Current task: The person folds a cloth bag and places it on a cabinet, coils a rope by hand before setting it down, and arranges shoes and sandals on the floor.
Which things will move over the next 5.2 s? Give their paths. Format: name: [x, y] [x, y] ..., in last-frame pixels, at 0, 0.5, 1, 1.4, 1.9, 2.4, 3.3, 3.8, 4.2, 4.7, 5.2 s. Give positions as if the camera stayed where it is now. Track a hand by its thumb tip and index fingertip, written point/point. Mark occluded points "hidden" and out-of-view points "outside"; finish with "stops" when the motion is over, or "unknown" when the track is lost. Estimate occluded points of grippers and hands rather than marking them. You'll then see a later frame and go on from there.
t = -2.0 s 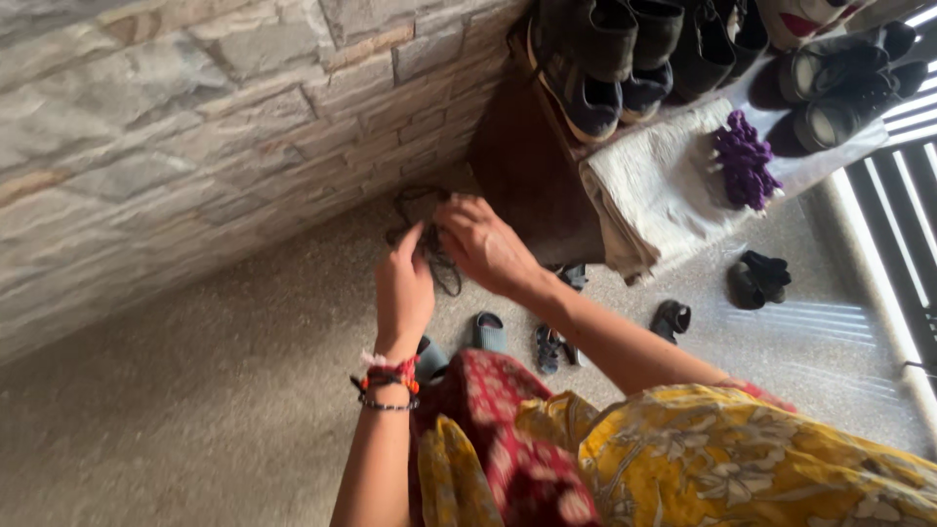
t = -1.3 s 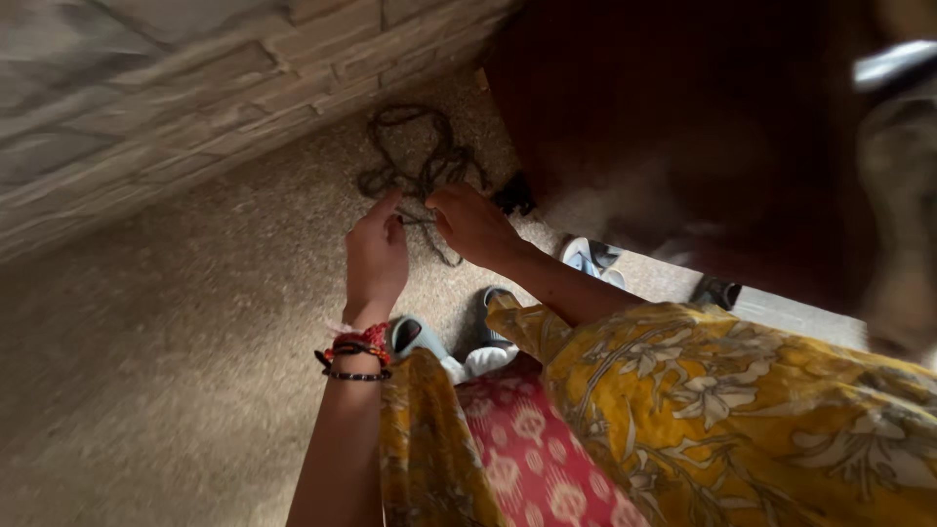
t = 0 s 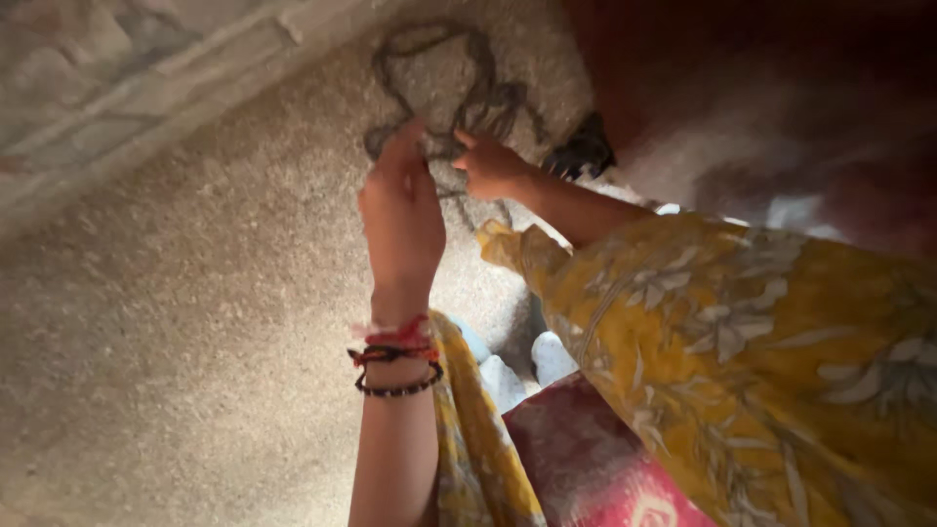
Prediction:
left hand: [411, 163]/[420, 121] [420, 184]/[413, 126] [422, 147]/[410, 56] unknown
right hand: [473, 187]/[454, 169] [455, 150]/[452, 144] [435, 144]/[426, 156] unknown

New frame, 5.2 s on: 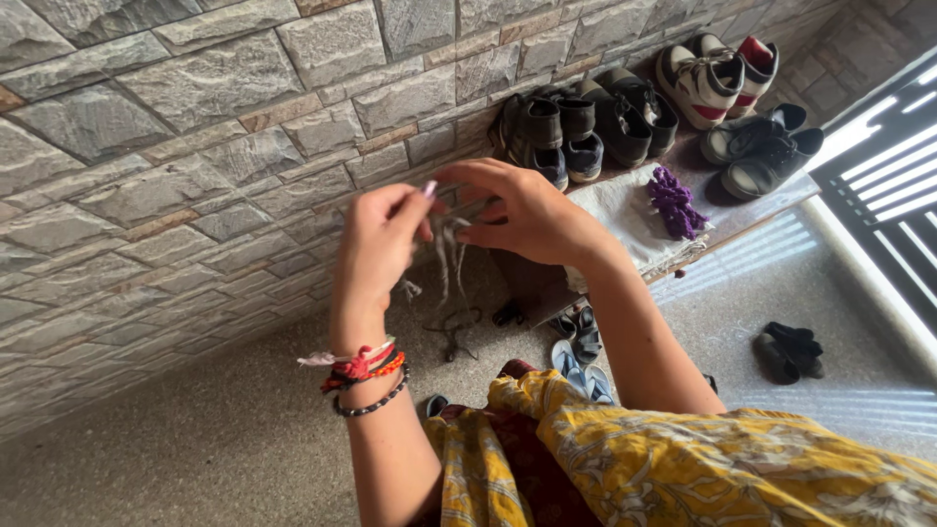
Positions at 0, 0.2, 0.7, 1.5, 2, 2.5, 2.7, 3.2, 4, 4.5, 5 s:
gray-brown rope: [444, 252] [443, 247] [438, 231] [450, 221] [451, 222] [415, 192] [409, 197] [402, 205] [472, 237] [488, 221] [469, 211]
left hand: [427, 194]/[440, 212] [436, 174]/[441, 206] [419, 186]/[436, 207] [452, 187]/[465, 196] [454, 183]/[468, 183] [389, 163]/[402, 152] [374, 168]/[387, 160] [343, 178]/[350, 166] [483, 203]/[490, 182] [486, 205]/[493, 194] [456, 165]/[478, 164]
right hand: [461, 234]/[440, 171] [447, 213]/[437, 188] [470, 170]/[470, 183] [465, 162]/[460, 159] [455, 157]/[440, 158] [424, 240]/[412, 235] [441, 223]/[430, 233] [461, 226]/[449, 226] [482, 213]/[471, 187] [488, 186]/[487, 173] [483, 148]/[462, 159]

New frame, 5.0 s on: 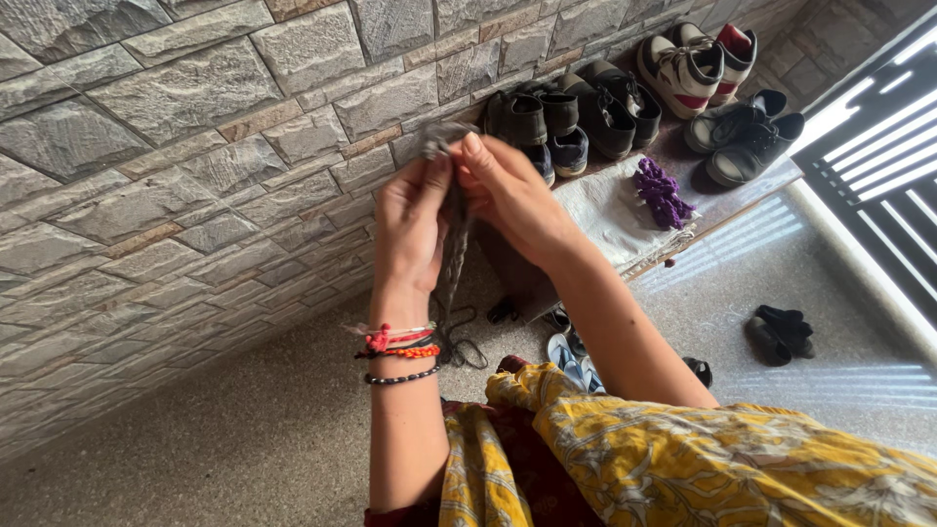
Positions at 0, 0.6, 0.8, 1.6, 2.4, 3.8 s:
gray-brown rope: [455, 205] [361, 226] [323, 238] [434, 221] [444, 282] [450, 246]
left hand: [439, 160]/[462, 157] [263, 191]/[292, 174] [208, 221]/[241, 198] [418, 154]/[444, 175] [444, 189]/[464, 207] [452, 194]/[473, 205]
right hand: [466, 140]/[446, 152] [436, 232]/[429, 247] [447, 258]/[455, 260] [447, 224]/[451, 203] [444, 253]/[453, 223] [467, 174]/[450, 182]

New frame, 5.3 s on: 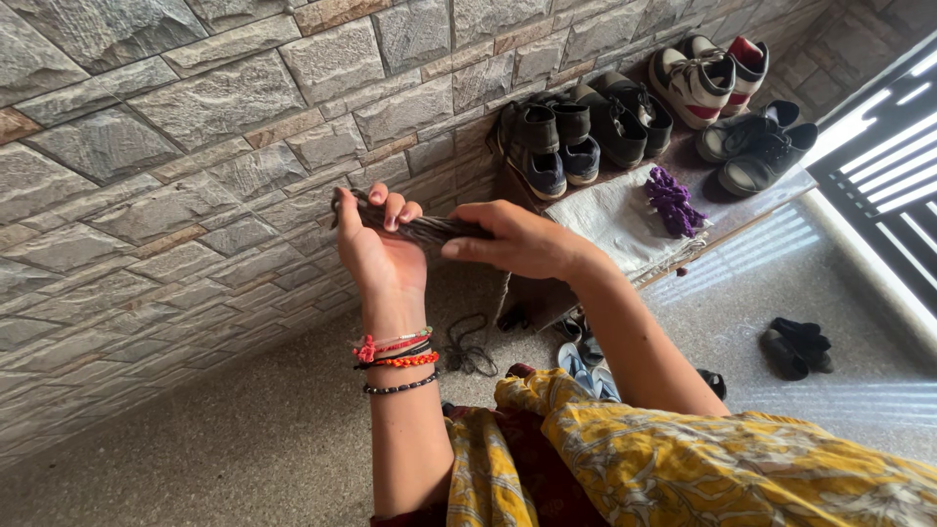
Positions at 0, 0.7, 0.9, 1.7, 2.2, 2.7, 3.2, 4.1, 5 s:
gray-brown rope: [416, 227] [463, 270] [465, 244] [463, 234] [418, 209] [402, 216] [401, 209] [475, 215] [478, 219]
left hand: [334, 189]/[359, 196] [467, 198]/[490, 233] [460, 209]/[482, 242] [483, 205]/[482, 201] [379, 169]/[416, 193] [328, 171]/[374, 184] [305, 176]/[352, 182] [464, 175]/[484, 166] [480, 194]/[502, 190]
right hand: [444, 256]/[455, 245] [471, 242]/[471, 233] [483, 236]/[476, 217] [466, 185]/[481, 176] [464, 187]/[444, 196] [430, 248]/[420, 233] [443, 232]/[426, 208] [476, 206]/[474, 186] [479, 183]/[471, 170]

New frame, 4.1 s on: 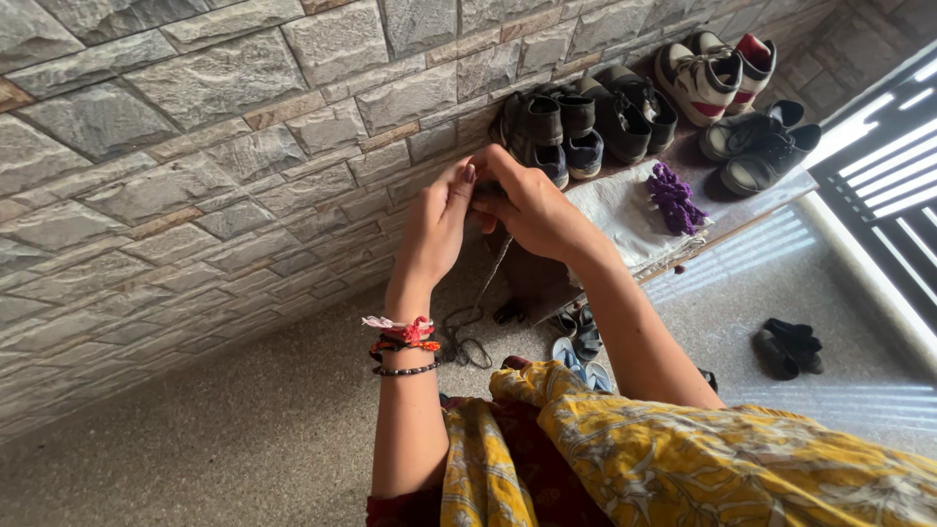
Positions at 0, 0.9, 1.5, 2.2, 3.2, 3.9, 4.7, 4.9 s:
gray-brown rope: [477, 212] [480, 216] [391, 211] [402, 230] [435, 231] [460, 234] [462, 224] [412, 217]
left hand: [467, 171]/[486, 164] [483, 191]/[504, 187] [306, 189]/[337, 181] [374, 189]/[391, 189] [427, 191]/[449, 211] [474, 205]/[488, 217] [433, 181]/[470, 215] [353, 182]/[404, 196]
right hand: [478, 203]/[477, 183] [482, 180]/[473, 167] [466, 202]/[446, 243] [460, 273]/[448, 264] [498, 234]/[492, 210] [480, 179]/[469, 181] [479, 168]/[464, 159] [455, 205]/[439, 214]

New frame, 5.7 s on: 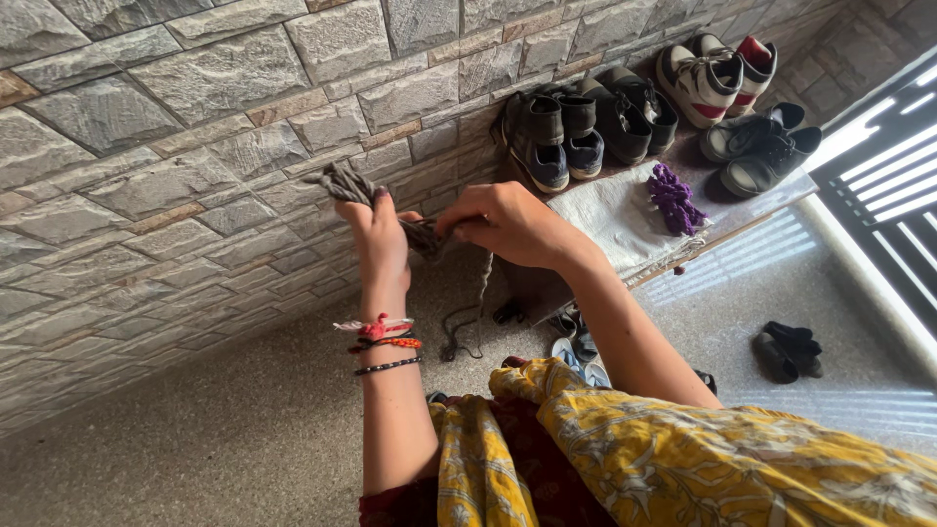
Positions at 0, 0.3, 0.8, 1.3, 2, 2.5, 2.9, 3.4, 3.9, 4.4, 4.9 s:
gray-brown rope: [387, 214] [407, 216] [441, 216] [457, 226] [479, 221] [475, 230] [427, 212] [358, 211] [331, 225] [429, 238] [460, 254]
left hand: [381, 189]/[342, 177] [400, 183]/[398, 188] [437, 185]/[450, 203] [450, 196]/[474, 199] [496, 210]/[496, 215] [499, 216]/[503, 211] [398, 164]/[419, 179] [302, 191]/[323, 184] [282, 207]/[282, 211] [421, 182]/[427, 185] [449, 176]/[496, 219]
right hand: [464, 240]/[442, 231] [451, 241]/[442, 223] [452, 247]/[469, 222] [480, 198]/[479, 183] [479, 171]/[479, 165] [466, 179]/[480, 173] [471, 188]/[450, 224] [467, 223]/[472, 252] [484, 252]/[480, 244] [462, 250]/[449, 234] [463, 232]/[470, 210]

